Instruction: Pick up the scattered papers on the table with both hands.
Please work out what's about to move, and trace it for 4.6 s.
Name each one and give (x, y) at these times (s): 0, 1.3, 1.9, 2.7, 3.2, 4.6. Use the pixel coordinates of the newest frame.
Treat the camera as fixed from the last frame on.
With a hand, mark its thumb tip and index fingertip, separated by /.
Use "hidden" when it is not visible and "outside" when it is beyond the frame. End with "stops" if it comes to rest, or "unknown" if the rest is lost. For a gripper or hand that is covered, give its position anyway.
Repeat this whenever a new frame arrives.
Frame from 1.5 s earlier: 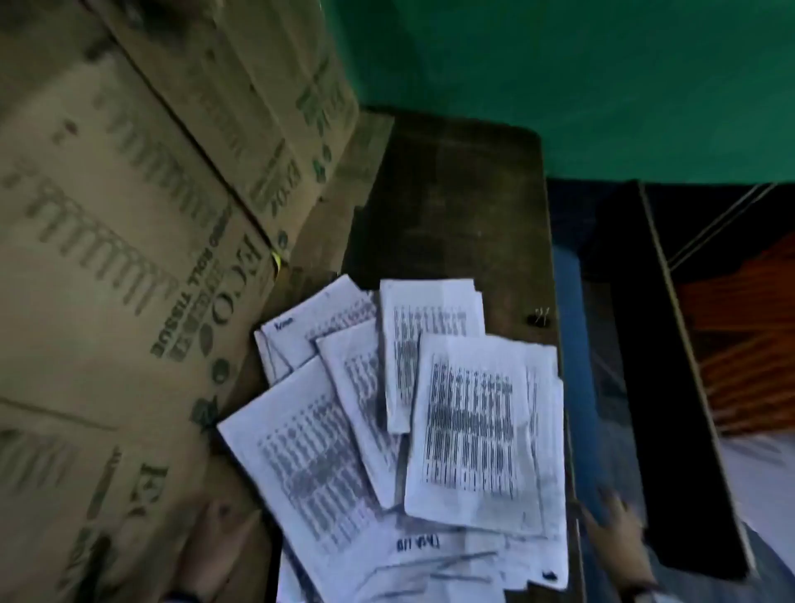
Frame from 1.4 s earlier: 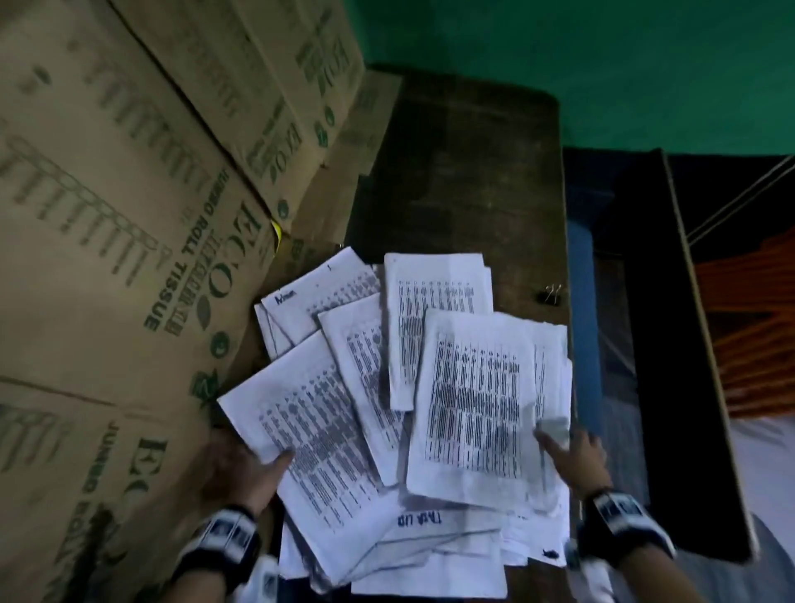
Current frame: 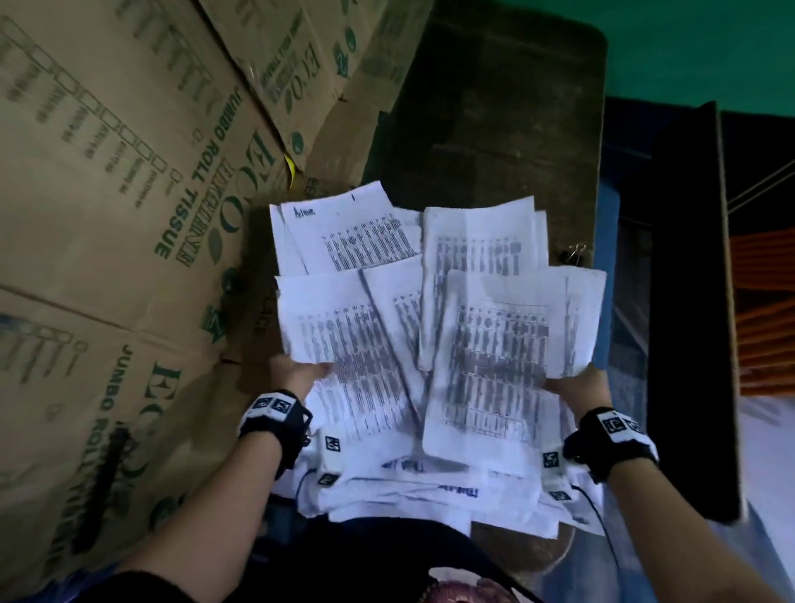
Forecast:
stack of white printed papers: (429, 361) (455, 325) (396, 355) (438, 359) (443, 369) (456, 186)
left hand: (335, 365)/(290, 361) (342, 346)/(316, 354) (346, 354)/(308, 354) (389, 361)/(384, 357) (394, 388)/(396, 384) (385, 278)/(354, 272)
right hand: (531, 382)/(566, 378) (530, 371)/(545, 352) (452, 343)/(492, 344) (483, 369)/(507, 373) (479, 387)/(503, 380) (514, 299)/(529, 291)

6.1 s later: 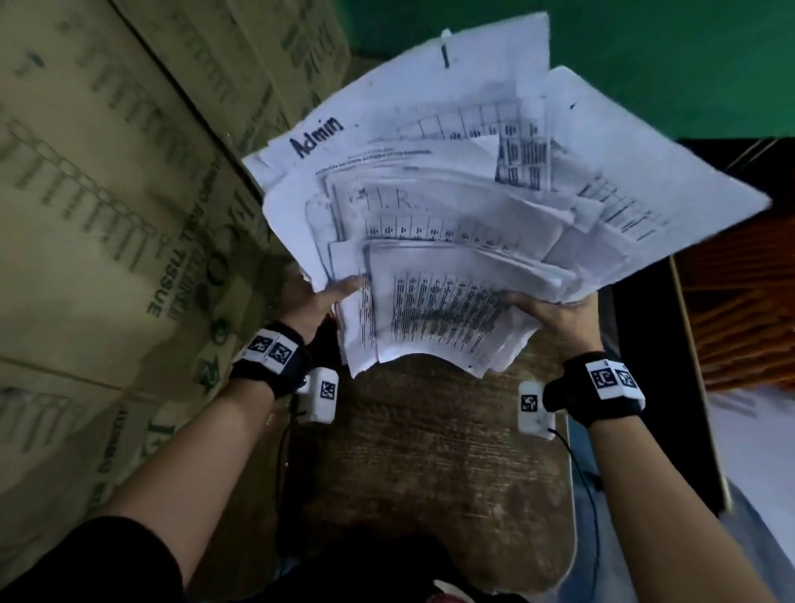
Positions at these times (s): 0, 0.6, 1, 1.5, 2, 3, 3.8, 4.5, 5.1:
stack of white printed papers: (447, 224) (446, 261) (447, 253) (444, 258) (445, 206) (428, 207) (432, 221) (439, 215) (431, 240)
left hand: (377, 274)/(367, 272) (377, 321)/(368, 288) (388, 297)/(371, 273) (374, 291)/(362, 267) (366, 253)/(355, 241) (361, 244)/(331, 229) (389, 260)/(366, 236) (377, 255)/(362, 251) (373, 258)/(356, 263)
right hand: (512, 299)/(525, 276) (508, 319)/(524, 284) (495, 298)/(512, 264) (500, 300)/(516, 270) (510, 252)/(521, 237) (494, 278)/(502, 261) (486, 266)/(500, 242) (502, 267)/(520, 240) (488, 266)/(503, 243)

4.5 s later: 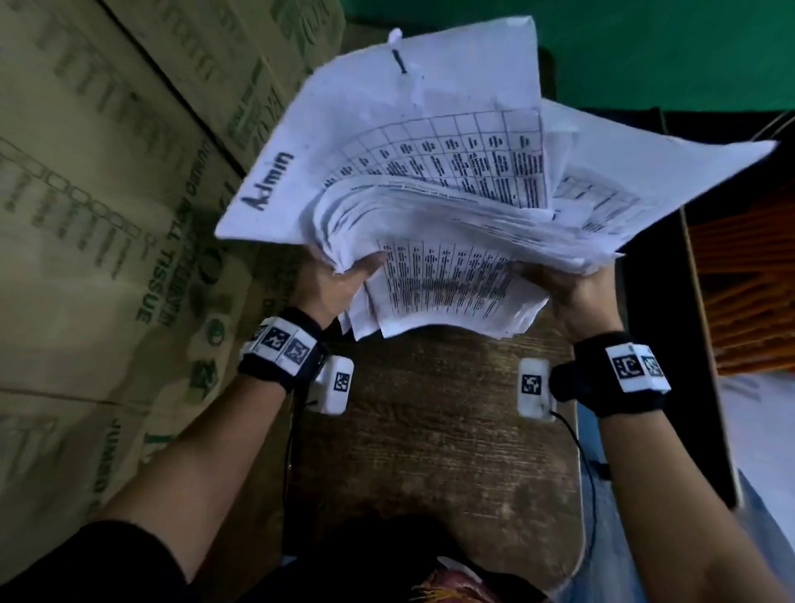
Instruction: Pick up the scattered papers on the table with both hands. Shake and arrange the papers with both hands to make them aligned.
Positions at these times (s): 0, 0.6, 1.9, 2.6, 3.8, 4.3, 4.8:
stack of white printed papers: (447, 211) (438, 237) (429, 371) (431, 372) (432, 367) (310, 304) (428, 385)
left hand: (379, 255)/(363, 251) (375, 256)/(356, 263) (365, 375)/(362, 371) (364, 369)/(366, 356) (357, 361)/(341, 350) (214, 326)/(194, 343) (386, 389)/(389, 373)
right hand: (516, 271)/(535, 238) (500, 266)/(517, 240) (475, 363)/(516, 333) (417, 371)/(379, 361) (444, 360)/(435, 368) (418, 352)/(392, 325) (471, 335)/(451, 356)

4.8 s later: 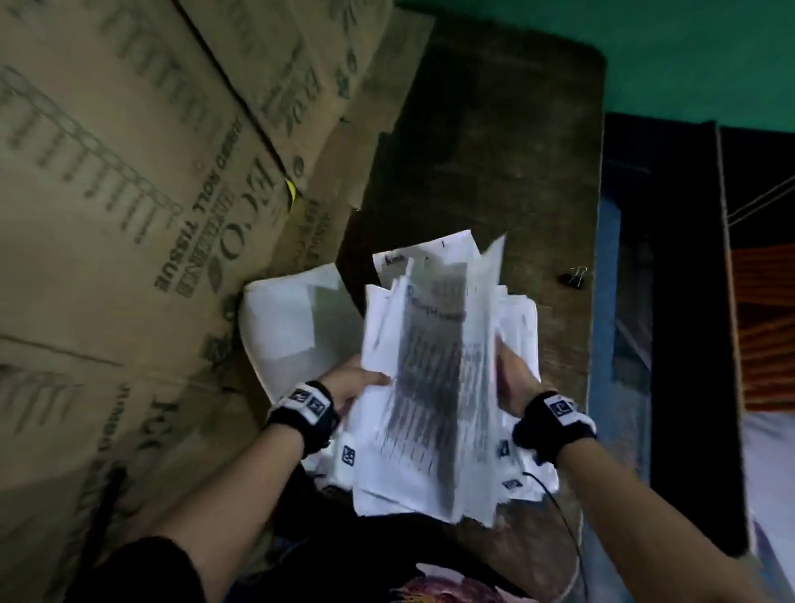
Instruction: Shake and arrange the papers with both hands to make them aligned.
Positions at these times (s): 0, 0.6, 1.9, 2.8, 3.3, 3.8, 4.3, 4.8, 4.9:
stack of white printed papers: (435, 385) (462, 383) (448, 403) (455, 365) (448, 358) (415, 337) (445, 357) (458, 359) (470, 344)
left hand: (392, 384)/(397, 368) (429, 366)/(423, 355) (404, 396)/(387, 338) (391, 372)/(341, 335) (402, 354)/(378, 344) (351, 313)/(341, 299) (383, 366)/(385, 351) (403, 364)/(393, 346) (413, 360)/(403, 332)
right hand: (485, 340)/(462, 359) (497, 388)/(516, 383) (485, 379)/(495, 366) (499, 387)/(503, 366) (488, 363)/(504, 341) (551, 370)/(558, 367) (518, 352)/(505, 362) (502, 377)/(511, 364) (518, 373)/(526, 355)

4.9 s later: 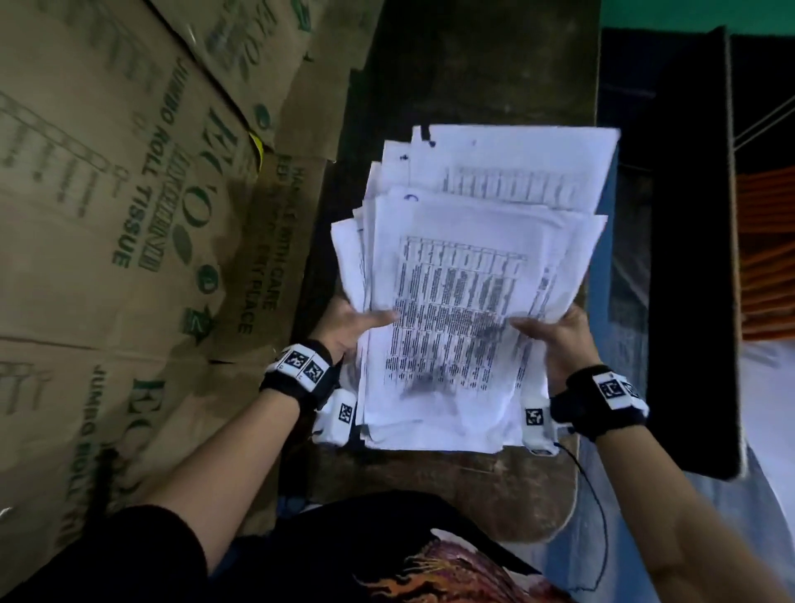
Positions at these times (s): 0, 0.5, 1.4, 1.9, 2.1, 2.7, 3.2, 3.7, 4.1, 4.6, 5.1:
stack of white printed papers: (460, 298) (464, 269) (456, 291) (464, 254) (456, 289) (449, 315) (439, 345) stops
left hand: (401, 319)/(389, 291) (411, 254)/(383, 228) (402, 246)/(392, 222) (408, 210)/(398, 187) (391, 283)/(393, 240) (365, 319)/(362, 324) (362, 382)/(358, 367) (351, 372)/(343, 369) (380, 384)/(369, 366) (360, 379)/(369, 383) (360, 386)/(365, 376)
right hand: (511, 324)/(518, 305) (548, 267)/(555, 249) (523, 259)/(535, 240) (531, 243)/(539, 237) (518, 285)/(528, 267) (507, 295)/(515, 288) (437, 368)/(412, 320) (407, 367)/(365, 355) (402, 362)/(349, 348) (399, 356)/(370, 347) (390, 332)/(396, 345)

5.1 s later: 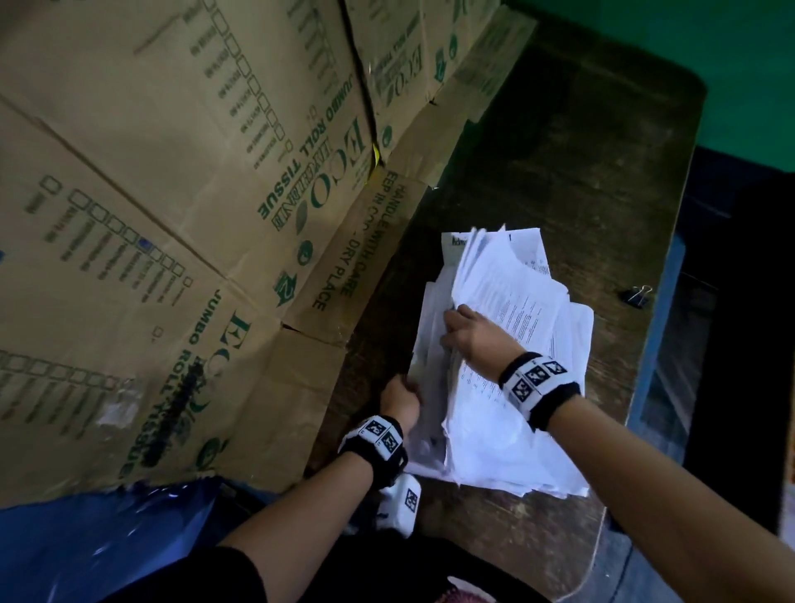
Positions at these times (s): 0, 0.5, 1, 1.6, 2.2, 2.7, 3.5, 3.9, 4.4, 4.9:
stack of white printed papers: (497, 370) (497, 363) (496, 372) (491, 370) (491, 360) (475, 366) (451, 344) (434, 304) (388, 273) (449, 329)
left hand: (409, 386)/(413, 380) (424, 358)/(418, 367) (435, 378)/(418, 364) (440, 375)/(407, 355) (455, 354)/(425, 350) (424, 374)/(402, 363) (392, 345)/(387, 340) (383, 299)/(376, 298) (338, 294)/(346, 279) (394, 332)/(392, 322)
right hand: (459, 342)/(459, 355) (514, 364)/(536, 322) (561, 441)/(579, 420) (551, 379)/(584, 389) (523, 372)/(549, 374) (550, 257)/(569, 251) (569, 286)/(586, 288) (584, 295)/(582, 301) (590, 305)/(587, 310) (548, 329)/(543, 319)

